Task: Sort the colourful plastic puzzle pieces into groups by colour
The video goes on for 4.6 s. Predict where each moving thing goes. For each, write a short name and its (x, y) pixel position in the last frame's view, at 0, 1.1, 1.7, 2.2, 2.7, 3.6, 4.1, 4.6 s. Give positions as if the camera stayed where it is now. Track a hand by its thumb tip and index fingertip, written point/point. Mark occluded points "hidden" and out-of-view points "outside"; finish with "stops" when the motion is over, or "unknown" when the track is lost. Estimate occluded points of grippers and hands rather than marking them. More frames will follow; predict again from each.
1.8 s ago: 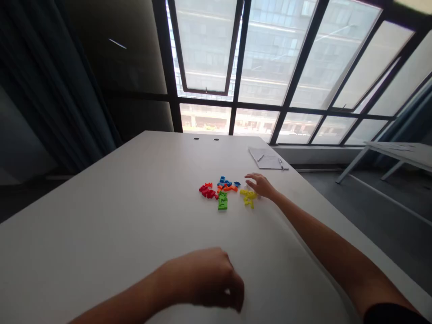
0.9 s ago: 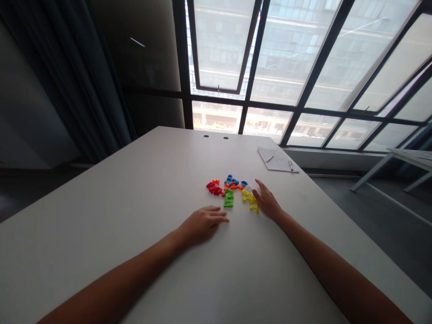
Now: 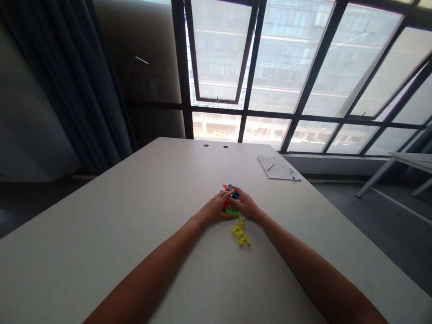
pile of colourful plastic puzzle pieces: (232, 205) (229, 215) (226, 219) (227, 214) (224, 218) stops
left hand: (234, 218)/(235, 191) (236, 203)/(238, 200) (228, 237)/(228, 207) (228, 226)/(223, 198) (227, 231)/(227, 200) (221, 219)/(223, 201) (222, 216)/(223, 203) (227, 234)/(227, 206)
right hand: (229, 199)/(229, 186) (237, 215)/(237, 199) (229, 235)/(227, 206) (233, 218)/(236, 196) (223, 215)/(223, 196) (223, 204)/(219, 196) (234, 206)/(229, 198) (226, 231)/(225, 206)

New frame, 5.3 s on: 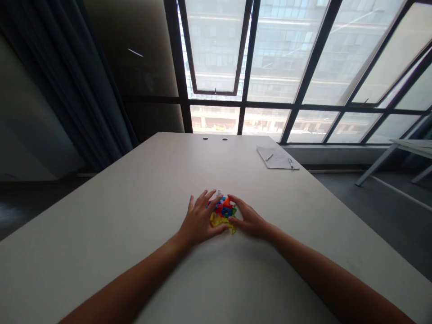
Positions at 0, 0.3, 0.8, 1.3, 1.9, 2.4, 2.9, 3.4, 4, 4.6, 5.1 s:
pile of colourful plastic puzzle pieces: (223, 212) (224, 216) (215, 212) (213, 211) (193, 202) (168, 193) (163, 188) stops
left hand: (226, 225)/(223, 197) (236, 237)/(232, 198) (244, 222)/(237, 201) (240, 227)/(239, 210) (215, 208)/(219, 205) (189, 192)/(192, 190) (186, 208)/(189, 192) (181, 193)/(186, 187) (214, 210)/(215, 213) (223, 231)/(222, 207) (214, 210)/(212, 218)
right hand: (230, 219)/(228, 195) (234, 204)/(230, 191) (253, 188)/(250, 190) (249, 190)/(244, 193) (246, 192)/(242, 196) (244, 192)/(241, 198) (243, 194)/(240, 200) (242, 195)/(240, 201) (250, 190)/(245, 186) (241, 220)/(241, 196) (245, 212)/(239, 207)

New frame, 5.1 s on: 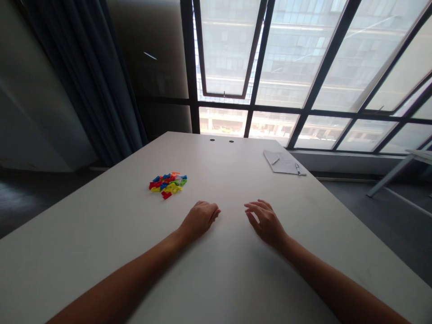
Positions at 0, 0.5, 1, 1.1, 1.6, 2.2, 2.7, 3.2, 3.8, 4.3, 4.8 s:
pile of colourful plastic puzzle pieces: (168, 184) (168, 184) (168, 184) (168, 184) (168, 184) (168, 184) (168, 184) (170, 184) (178, 187) (214, 210) (238, 240)
left hand: (218, 210)/(216, 218) (225, 236)/(227, 208) (225, 236)/(225, 206) (224, 236)/(224, 207) (224, 235)/(225, 205) (224, 234)/(226, 206) (212, 204)/(214, 189) (184, 183)/(182, 173) (188, 187)/(189, 180) (224, 215)/(228, 205) (250, 257)/(256, 237)
right hand: (249, 214)/(244, 209) (236, 236)/(238, 206) stops

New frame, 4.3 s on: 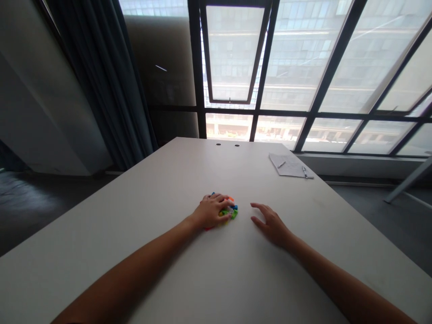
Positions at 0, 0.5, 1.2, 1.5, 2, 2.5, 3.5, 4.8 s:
pile of colourful plastic puzzle pieces: (221, 211) (245, 240) stops
red plastic puzzle piece: hidden hidden hidden (224, 222) (227, 224) (225, 212) (227, 179) (228, 178)
left hand: (230, 216)/(235, 206) (256, 257)/(262, 238) (252, 238)/(260, 225) (216, 207)/(221, 205) (226, 224)/(230, 224) (225, 213)/(226, 209) (226, 178)/(225, 169) (230, 233)/(226, 231)
right hand: (253, 217)/(251, 206) (258, 214)/(253, 213) (258, 215)/(254, 216) (258, 219)/(252, 222) (256, 221)/(251, 223) (259, 220)/(251, 220) stops

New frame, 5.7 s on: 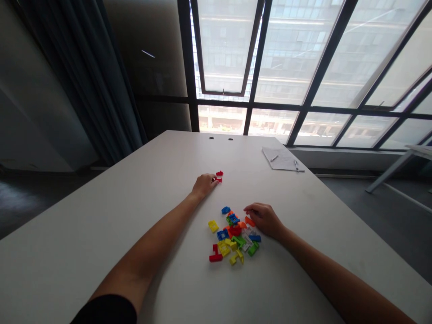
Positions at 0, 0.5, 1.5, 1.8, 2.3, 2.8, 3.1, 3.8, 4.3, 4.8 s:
red plastic puzzle piece: (235, 230) (235, 230) (235, 231) (235, 231) (226, 196) (220, 179) stops
red plastic puzzle piece: (215, 255) (215, 255) (215, 255) (215, 255) (215, 255) (215, 255) (215, 255) (215, 255) (215, 254) (216, 240)
left hand: (219, 181)/(217, 181) (218, 178)/(217, 177) (229, 232)/(235, 232) (231, 236)/(234, 232) (224, 198)/(224, 197) (219, 181)/(218, 180) (214, 180)/(215, 179) (216, 206)/(218, 207) stops
right hand: (251, 213)/(244, 213) (250, 213)/(244, 213) (251, 213)/(244, 213) (251, 213)/(244, 213) (250, 213)/(244, 213) (251, 212)/(243, 212) (250, 212)/(244, 212) (250, 214)/(244, 213) (223, 258)/(221, 256) (220, 243)/(222, 244)

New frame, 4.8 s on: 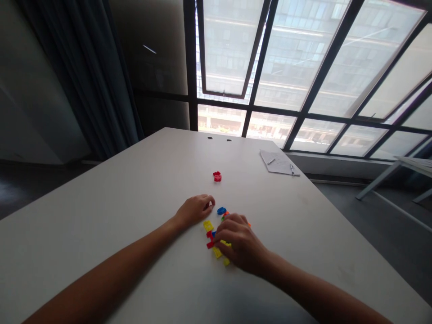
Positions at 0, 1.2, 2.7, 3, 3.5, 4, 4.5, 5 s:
red plastic puzzle piece: (211, 239) (221, 179) stops
orange plastic puzzle piece: (226, 214) (226, 214) (231, 216) (231, 217) (240, 194) (239, 175) stops
right hand: (215, 243)/(216, 244) (234, 189)/(231, 190) (237, 217)/(227, 218) (233, 221)/(227, 220) (241, 193)/(239, 191) (240, 175)/(239, 174) (243, 171)/(242, 172) (242, 216)/(240, 214)

